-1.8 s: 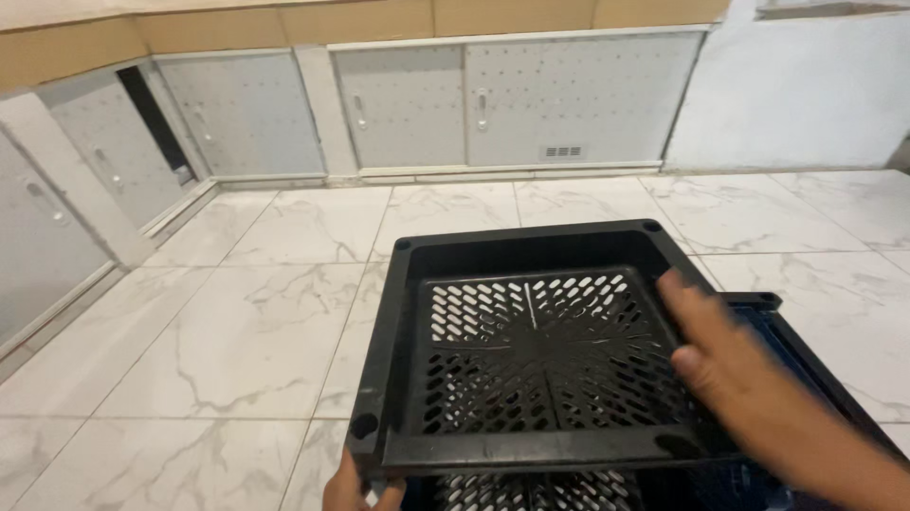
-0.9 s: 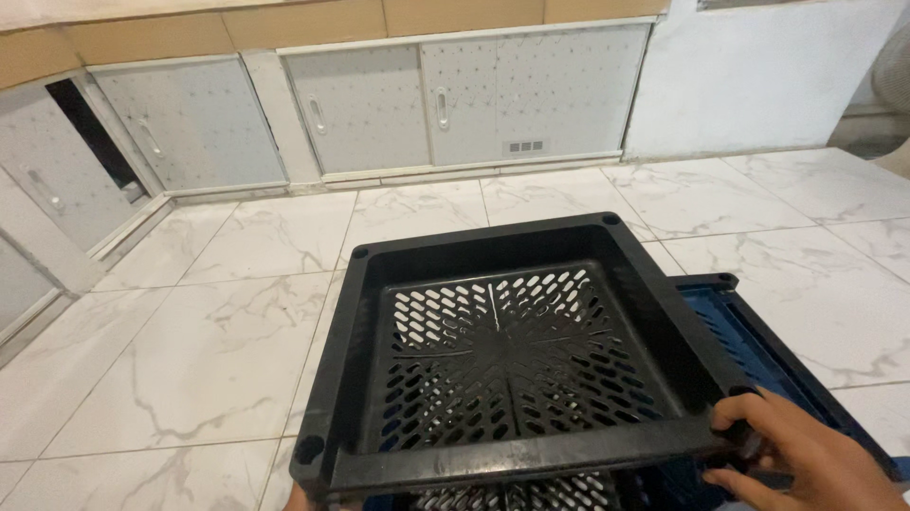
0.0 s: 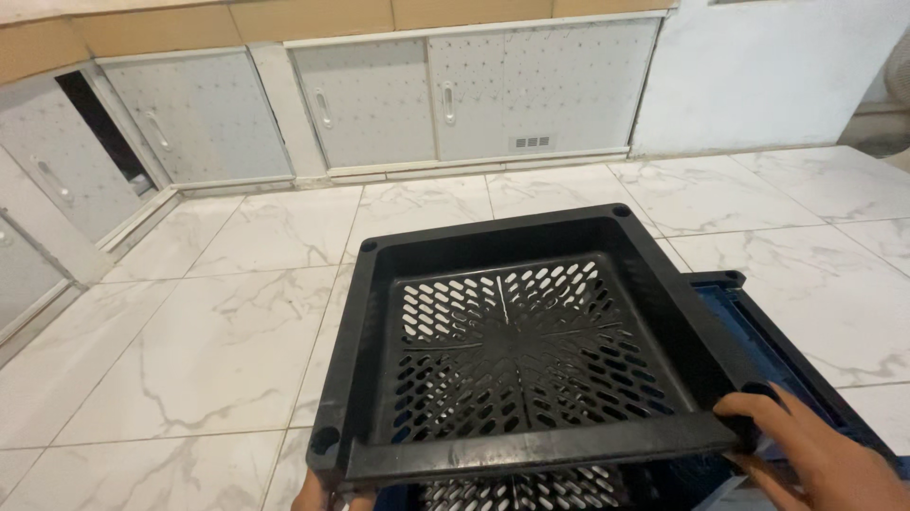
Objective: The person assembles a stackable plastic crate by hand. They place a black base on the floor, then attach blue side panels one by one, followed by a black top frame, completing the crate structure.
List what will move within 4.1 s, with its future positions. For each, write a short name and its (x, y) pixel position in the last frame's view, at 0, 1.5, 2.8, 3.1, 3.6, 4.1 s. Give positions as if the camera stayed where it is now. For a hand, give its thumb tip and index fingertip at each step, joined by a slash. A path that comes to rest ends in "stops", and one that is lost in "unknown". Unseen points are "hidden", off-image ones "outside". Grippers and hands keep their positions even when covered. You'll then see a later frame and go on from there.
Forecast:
black perforated crate tray: (509, 343) (436, 349) (426, 324) (425, 326) (421, 325) (429, 333)
black crate base with blue sides: (512, 494) (411, 484) (410, 446) (396, 445) (391, 440) (448, 492)
left hand: (358, 460)/(344, 418) (433, 475)/(402, 431) (492, 485)/(457, 470) (494, 490)/(460, 475) (496, 484)/(460, 423) (370, 499)/(336, 474)
right hand: (741, 473)/(723, 420) outside/(527, 461) (496, 462)/(454, 407) (500, 457)/(460, 404) (501, 467)/(456, 425) (438, 508)/(412, 390)

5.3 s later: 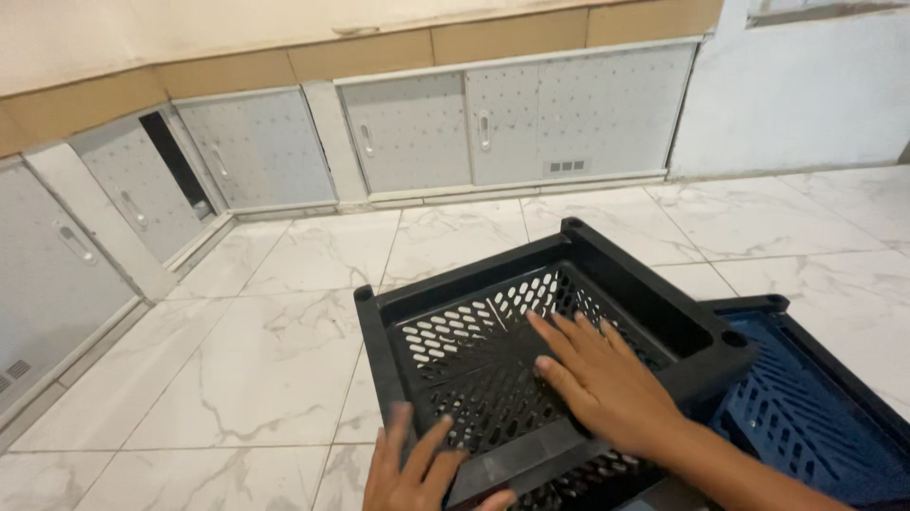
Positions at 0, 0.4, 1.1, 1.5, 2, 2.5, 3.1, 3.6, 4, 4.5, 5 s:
black perforated crate tray: (523, 358) (515, 337) (531, 355) (555, 361) (561, 365) (569, 359) (561, 368) (561, 368) (561, 368) (561, 353) (555, 358)
blue slotted side panel: (796, 414) (796, 414) (796, 414) (796, 414) (802, 419) (849, 343) (623, 111) (684, 262) (810, 211) (796, 231) (732, 243)
black crate base with blue sides: (583, 483) (525, 465) hidden hidden hidden hidden hidden hidden hidden hidden hidden
left hand: (493, 489)/(453, 438) (424, 438)/(387, 396) (643, 478)/(602, 411) (784, 490)/(737, 439) (796, 488)/(738, 437) (825, 429)/(747, 349) (557, 227)/(540, 199) (500, 243)/(511, 239) (719, 330)/(635, 267) (765, 388)/(717, 304) (697, 373)/(696, 314)
right hand: (543, 375)/(534, 323) (644, 266)/(652, 218) (730, 346)/(729, 333) (762, 504)/(780, 499) (756, 494)/(771, 498) (853, 309)/(848, 328) (772, 176)/(737, 145) (826, 285)/(861, 254) outside (909, 291)/outside (788, 314)/(836, 254)

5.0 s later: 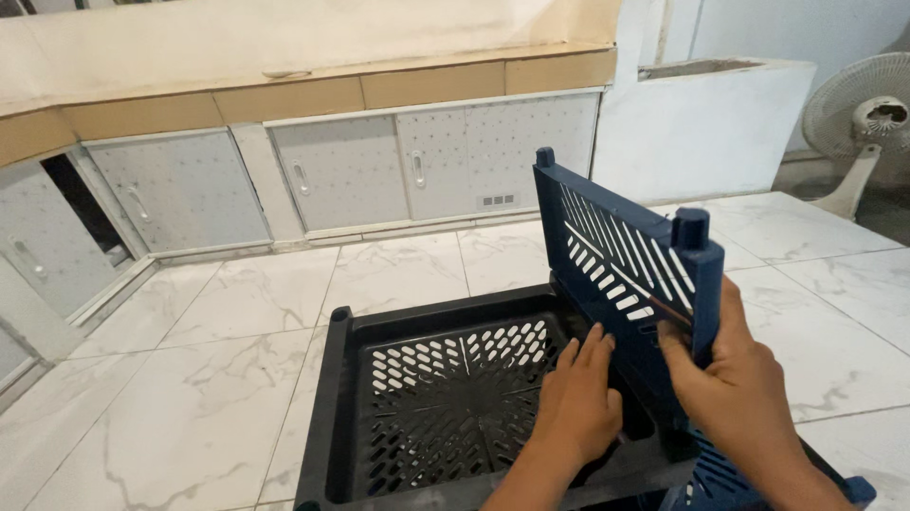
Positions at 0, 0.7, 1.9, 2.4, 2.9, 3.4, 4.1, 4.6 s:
black perforated crate tray: (469, 397) (465, 396) (463, 399) (462, 393) (422, 349) (416, 362) (404, 373) (420, 384)
blue slotted side panel: (619, 277) (633, 291) (631, 290) (631, 290) (542, 267) (556, 279) (565, 279) (571, 284)
black crate base with blue sides: hidden hidden hidden hidden (427, 462) (404, 496) (392, 509) outside
left hand: (608, 394)/(603, 339) (617, 407)/(621, 348) (662, 437)/(623, 367) (624, 489)/(616, 426) (512, 405)/(476, 362) (576, 446)/(537, 418) (584, 428)/(555, 417) (584, 422)/(562, 415)
right hand: (669, 336)/(699, 281) (686, 371)/(717, 322) (637, 99)/(636, 107) (663, 205)/(628, 252) (549, 421)/(565, 373) (553, 413)/(586, 420) (567, 441)/(570, 410) (586, 424)/(584, 415)

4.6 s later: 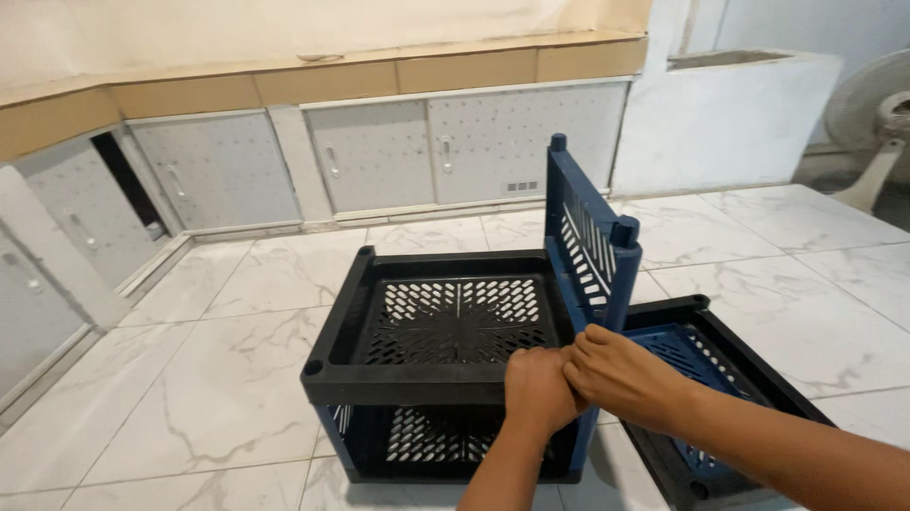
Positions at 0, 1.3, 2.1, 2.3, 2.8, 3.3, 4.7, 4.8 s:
black perforated crate tray: (456, 329) (425, 311) (494, 300) (507, 294) (526, 293) (484, 295) (490, 315) (489, 316)
blue slotted side panel: (586, 255) (536, 307) (469, 281) (466, 280) (475, 274) (551, 209) (720, 388) (720, 393)
black crate base with blue sides: (452, 434) (472, 406) (473, 385) (485, 387) (508, 389) (528, 403) (509, 404) (508, 405)
left hand: (593, 382)/(574, 375) (490, 445)/(469, 379) (587, 368)/(610, 336) (592, 361)/(579, 336) (580, 346)/(565, 321) (622, 291)/(631, 284) (450, 423)/(452, 384) (452, 417)/(448, 378)
right hand: (595, 381)/(594, 374) (602, 326)/(606, 286) (580, 362)/(586, 352) (571, 360)/(573, 354) (559, 361)/(569, 343) (639, 318)/(604, 323) (740, 417)/(727, 411) (737, 424)/(727, 414)

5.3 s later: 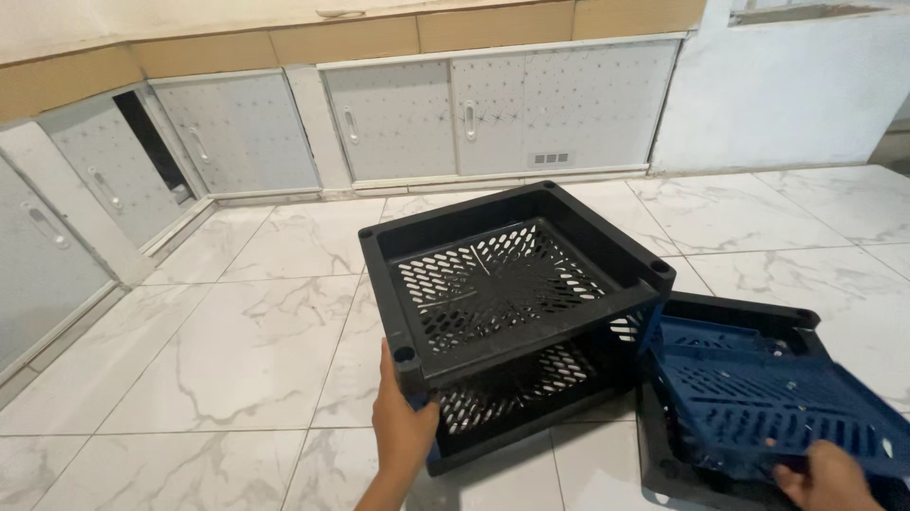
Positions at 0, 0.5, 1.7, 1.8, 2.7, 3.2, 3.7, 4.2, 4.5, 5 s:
black perforated crate tray: (500, 287) (507, 279) (508, 288) (505, 291) (496, 292) (488, 276) (489, 264) (564, 332) (579, 295) (490, 272)
blue slotted side panel: (775, 412) (740, 411) (710, 393) stops
black crate base with blue sides: (512, 390) (525, 378) (458, 395) (449, 402) (442, 371) stops
left hand: (432, 401)/(380, 337) (417, 376)/(387, 319) (427, 397)/(388, 362) (423, 404)/(388, 361) (511, 379)/(465, 393) (488, 320)/(508, 335) (461, 319)/(476, 329) (420, 294)/(459, 325) (323, 295)/(431, 267) (335, 352)/(406, 343)
right hand: (796, 433)/(782, 437) (799, 397)/(778, 414) (519, 386)/(498, 385) (504, 329)/(474, 306) (558, 332)/(530, 323) (605, 313)/(571, 294) (630, 284)/(588, 280) (727, 290)/(707, 323) (721, 274)/(687, 306) (521, 298)/(509, 312)

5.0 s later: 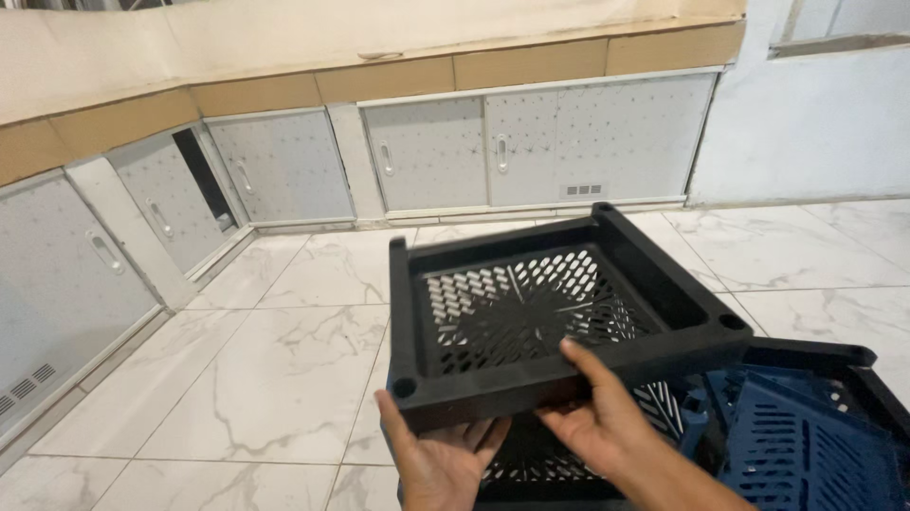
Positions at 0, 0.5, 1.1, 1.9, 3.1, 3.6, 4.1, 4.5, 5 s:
black perforated crate tray: (532, 312) (514, 327) (509, 326) (521, 331) (519, 334) (541, 337) (532, 327) (543, 320) (527, 316)
black crate base with blue sides: (540, 447) (540, 447) (540, 447) (540, 447) (524, 458) (530, 470) (536, 456) (536, 456) (531, 432)
left hand: (378, 392)/(445, 382) (383, 382)/(440, 392) (406, 424)/(365, 364) (394, 423)/(370, 365) (416, 445)/(379, 392) (479, 458)/(432, 393) (479, 452)/(430, 394) (481, 453)/(425, 392) (434, 419)/(393, 358)
right hand: (566, 342)/(552, 355) (556, 402)/(543, 429) (689, 376)/(677, 348) (695, 409)/(706, 378) (628, 412)/(624, 361) (504, 443)/(475, 394) (494, 431)/(465, 383) (472, 338)/(472, 270) (608, 353)/(611, 337)

